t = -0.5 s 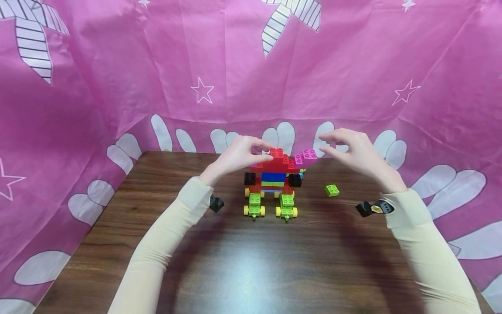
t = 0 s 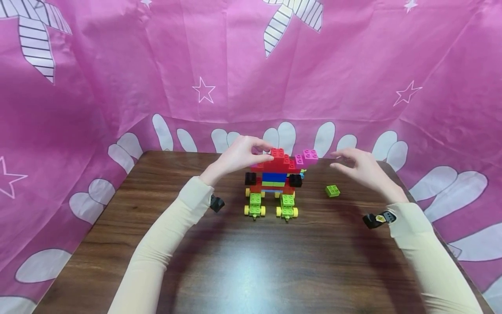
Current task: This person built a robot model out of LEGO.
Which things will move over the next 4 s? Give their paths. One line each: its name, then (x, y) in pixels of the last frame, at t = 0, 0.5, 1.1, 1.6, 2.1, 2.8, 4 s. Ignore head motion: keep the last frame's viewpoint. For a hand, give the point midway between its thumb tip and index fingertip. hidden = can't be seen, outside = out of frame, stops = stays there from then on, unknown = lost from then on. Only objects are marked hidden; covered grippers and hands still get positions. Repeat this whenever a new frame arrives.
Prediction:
lime green square brick: (333, 191) (333, 191) (332, 191) (333, 192) (335, 180) (332, 154) (298, 137)
left hand: (279, 154) (279, 154) (278, 154) (277, 154) (265, 154) (254, 155) (249, 156)
right hand: (337, 162) (341, 187) (340, 191) (341, 193) (344, 180) (341, 154) (308, 138)

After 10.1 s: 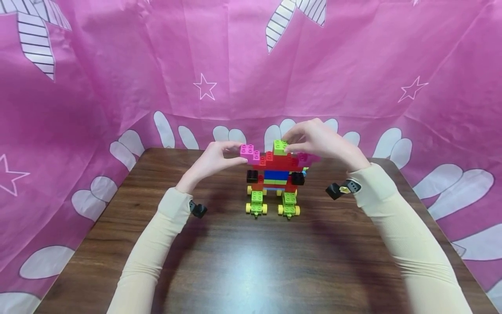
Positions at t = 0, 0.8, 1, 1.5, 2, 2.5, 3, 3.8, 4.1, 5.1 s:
lime green square brick: (280, 147) (281, 147) (281, 148) (281, 148) (281, 148) (281, 148) (281, 148) (281, 148) (276, 147) (254, 146)
multicolored LEGO robot body: (275, 176) (275, 176) (275, 176) (275, 176) (275, 176) (275, 176) (275, 176) (275, 176) (272, 176) (252, 175)
left hand: (251, 154) (252, 155) (255, 156) (255, 156) (256, 158) (256, 159) (256, 158) (254, 157) (250, 157) (228, 156)
right hand: (289, 147) (290, 147) (291, 146) (291, 146) (294, 146) (301, 145) (320, 136) (329, 149) (322, 155) (304, 162)

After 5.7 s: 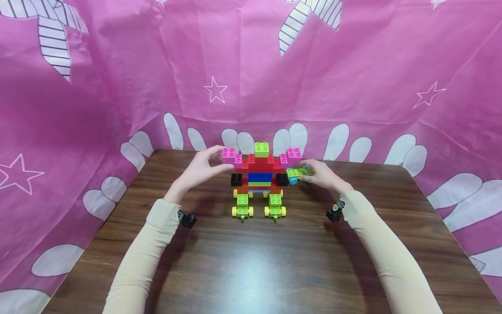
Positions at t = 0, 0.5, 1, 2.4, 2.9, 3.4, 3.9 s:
lime green square brick: (262, 149) (255, 147) (250, 146) stops
green car base with blue wheels: (300, 174) (298, 174) (296, 173) (302, 174) (306, 157) (303, 135) (269, 125)
multicolored LEGO robot body: (260, 179) (254, 177) (250, 176) stops
left hand: (236, 160) (229, 158) stops
right hand: (305, 172) (304, 172) (305, 172) (313, 175) (320, 158) (318, 137) (288, 126)

